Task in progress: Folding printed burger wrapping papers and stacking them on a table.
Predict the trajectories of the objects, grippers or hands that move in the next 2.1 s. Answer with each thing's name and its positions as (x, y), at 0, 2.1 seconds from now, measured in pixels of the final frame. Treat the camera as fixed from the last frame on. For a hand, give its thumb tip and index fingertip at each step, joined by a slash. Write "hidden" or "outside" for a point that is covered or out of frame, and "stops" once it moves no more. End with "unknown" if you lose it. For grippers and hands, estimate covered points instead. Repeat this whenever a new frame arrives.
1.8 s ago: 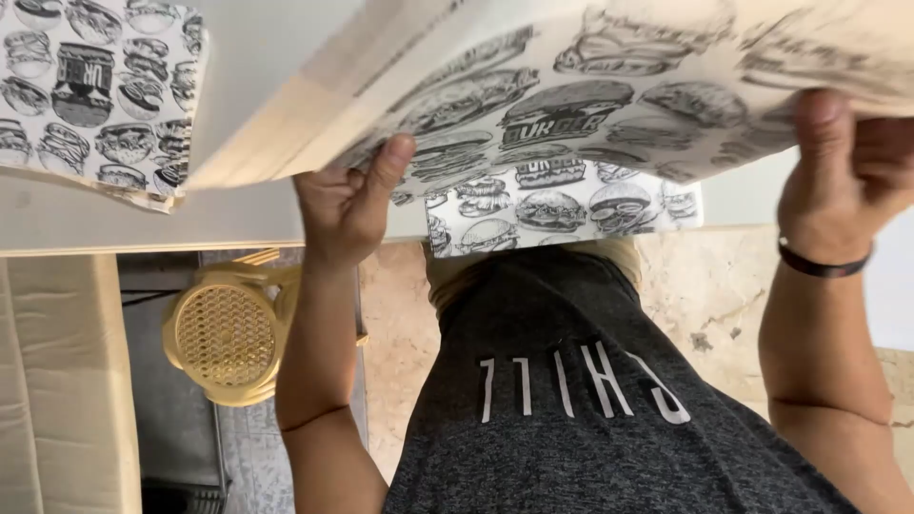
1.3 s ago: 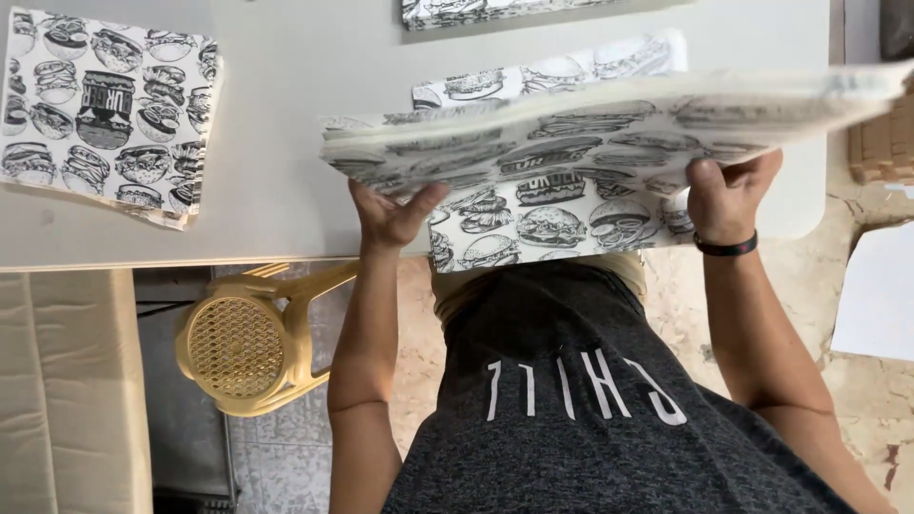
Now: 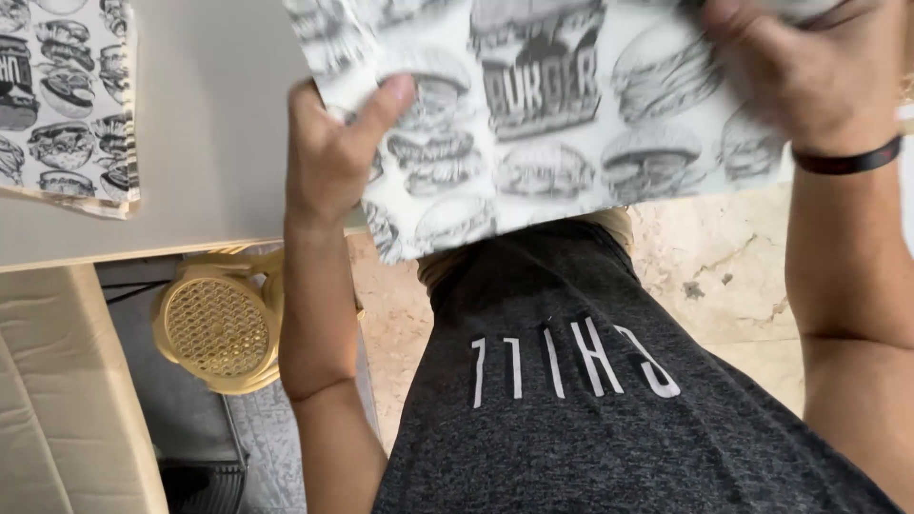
stack of burger-print wrapping papers: (540, 79) (429, 143)
right hand: (705, 1)/outside (236, 58)/(222, 31)

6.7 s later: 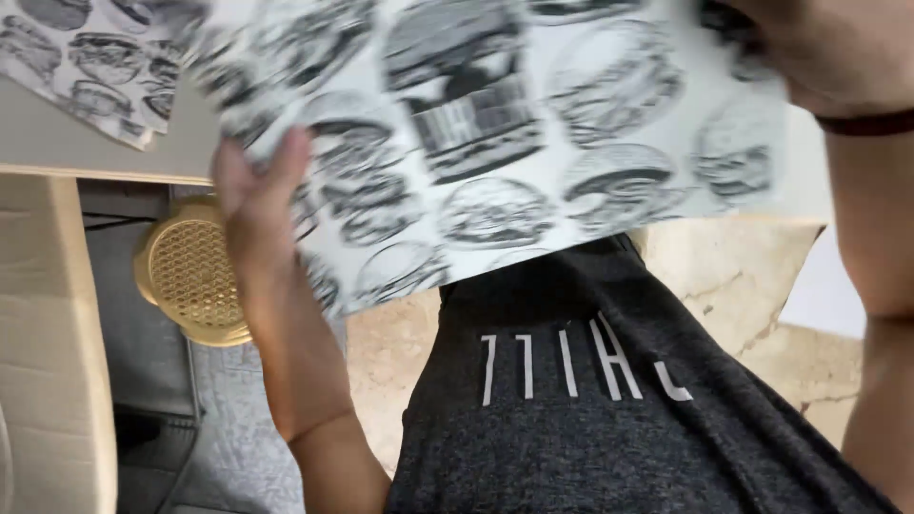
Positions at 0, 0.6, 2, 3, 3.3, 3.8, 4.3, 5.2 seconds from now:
stack of burger-print wrapping papers: (464, 100) (626, 165) (637, 165) (612, 183) (622, 188) (608, 183) (606, 191) (609, 205)
left hand: (301, 144)/(275, 110) (538, 127)/(526, 101) (556, 195)/(608, 195) (518, 170)/(511, 145) (526, 171)/(537, 154) (512, 158)/(504, 143) (515, 170)/(514, 157) (510, 179)/(521, 157)

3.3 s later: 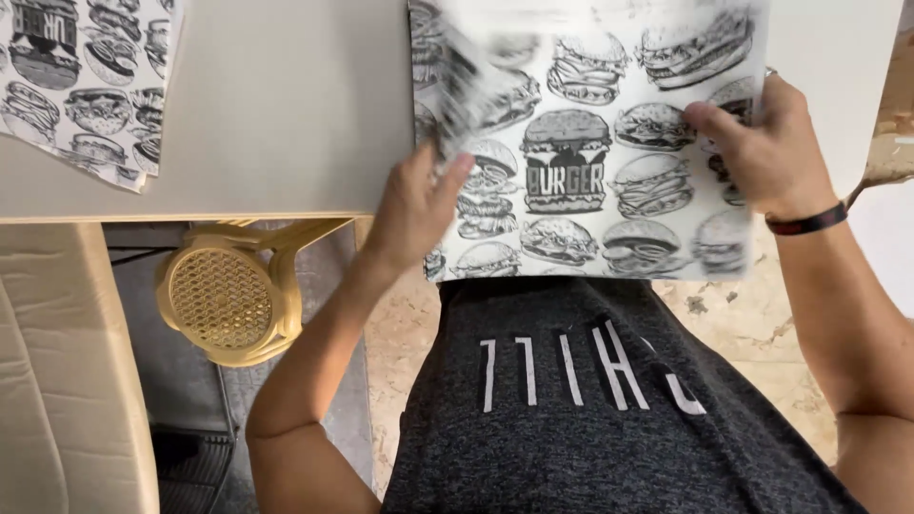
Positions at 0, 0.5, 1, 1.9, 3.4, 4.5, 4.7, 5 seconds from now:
stack of burger-print wrapping papers: (571, 147) (551, 147) (554, 154) (561, 168) (564, 141) (586, 70) (564, 124) (558, 128)
left hand: (461, 155)/(472, 133) (445, 145)/(442, 129) (452, 157)/(453, 142) (449, 167)/(457, 141) (426, 147)/(423, 159) (431, 57)/(430, 41) (458, 111)/(454, 93) (458, 144)/(437, 93)
right hand: (685, 109)/(696, 87) (680, 170)/(640, 135) (685, 143)/(675, 134) (676, 126)/(685, 91) (802, 70)/(811, 30) (763, 53)/(780, 44) (690, 103)/(692, 112) (680, 121)/(690, 93)

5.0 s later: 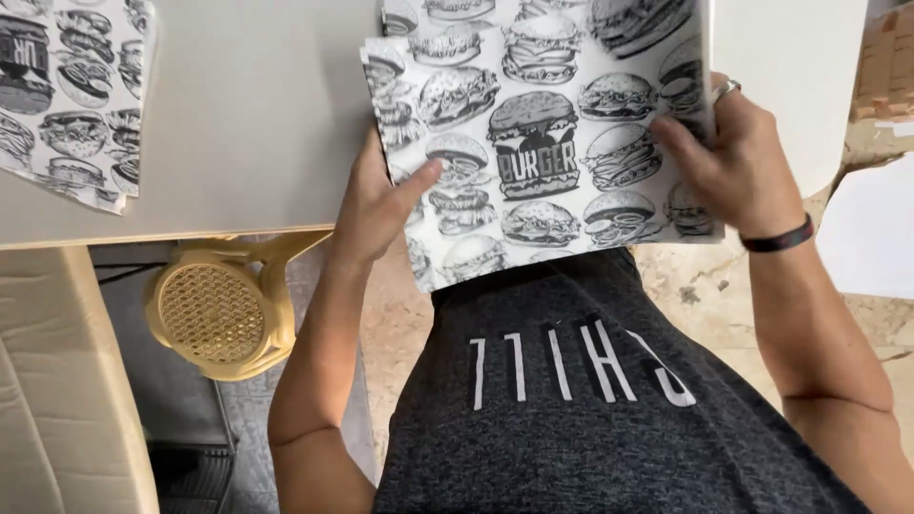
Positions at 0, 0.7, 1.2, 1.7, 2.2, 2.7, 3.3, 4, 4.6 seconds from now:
stack of burger-print wrapping papers: (537, 140) (541, 136) (548, 139) (554, 139) (558, 136) (556, 141) (555, 154) (548, 187) (550, 190)
left hand: (439, 160)/(416, 110) (419, 184)/(420, 115) (425, 181)/(434, 128) (431, 182)/(460, 135) (428, 191)/(460, 152) (427, 196)/(447, 138) (429, 211)/(446, 148) (434, 193)/(439, 171) (434, 175)/(435, 156)
right hand: (656, 128)/(664, 100) (652, 129)/(661, 97) (656, 134)/(655, 136) (653, 134)/(662, 129) (661, 122)/(660, 109) (665, 124)/(661, 118) (657, 148)/(651, 145) (663, 161)/(659, 134) (665, 137)/(651, 117)

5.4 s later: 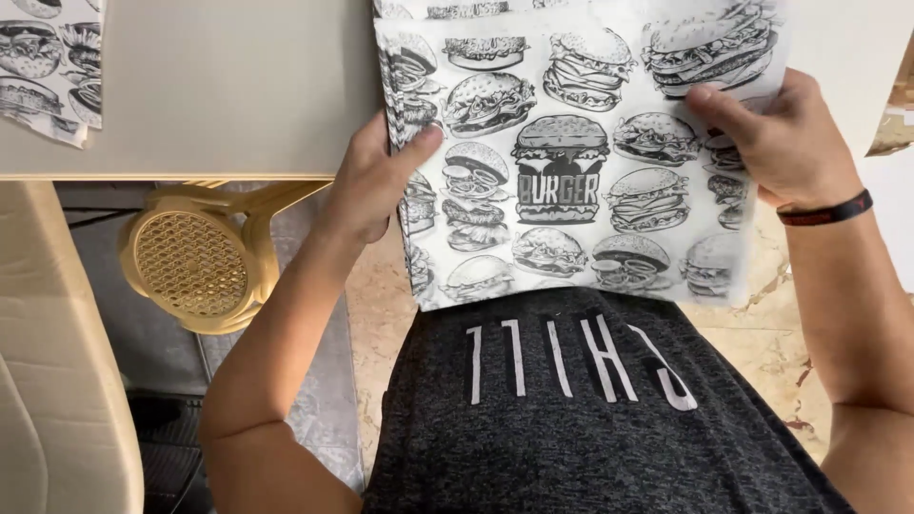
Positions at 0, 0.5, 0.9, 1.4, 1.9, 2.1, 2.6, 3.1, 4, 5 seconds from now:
stack of burger-print wrapping papers: (564, 161) (556, 152) (559, 162) (573, 166) (572, 168) (570, 165) (570, 160) outside (600, 20) (579, 59)
left hand: (442, 130)/(440, 114) (449, 122)/(433, 97) (443, 147)/(432, 86) (458, 165)/(512, 126) (459, 161)/(470, 139) (441, 181)/(484, 135) (451, 133)/(440, 101) (375, 41)/outside outside (463, 71)/(420, 12)
right hand: (692, 97)/(686, 94) (671, 139)/(663, 121) (683, 118)/(701, 96) (696, 109)/(700, 99) (698, 94)/(701, 87) (698, 111)/(702, 97) (704, 92)/(695, 101) outside unknown

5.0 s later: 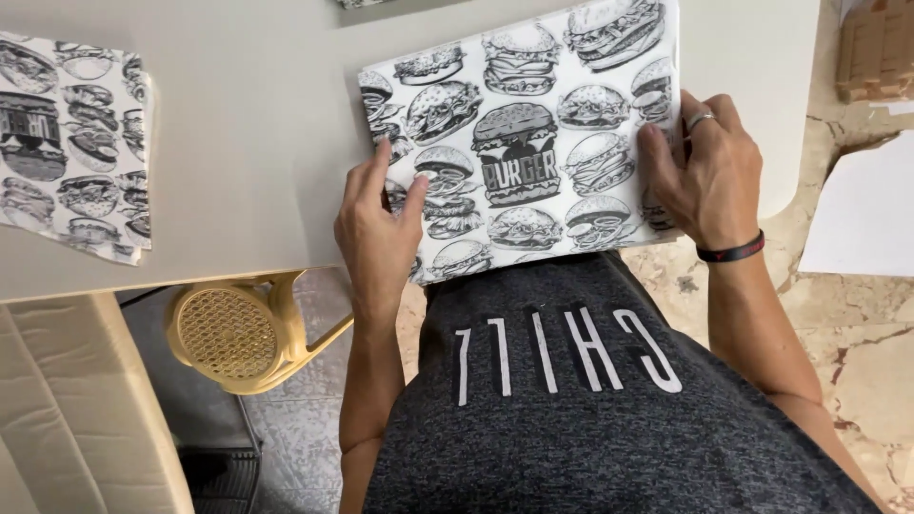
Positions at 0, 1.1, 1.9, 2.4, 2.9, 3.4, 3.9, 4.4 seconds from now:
left hand: (425, 178)/(385, 140) (496, 113)/(456, 51) (597, 70)/outside (612, 62)/(590, 9) (607, 58)/(593, 10) (593, 41)/(573, 80) (596, 48)/(589, 12) (592, 38)/(576, 74)

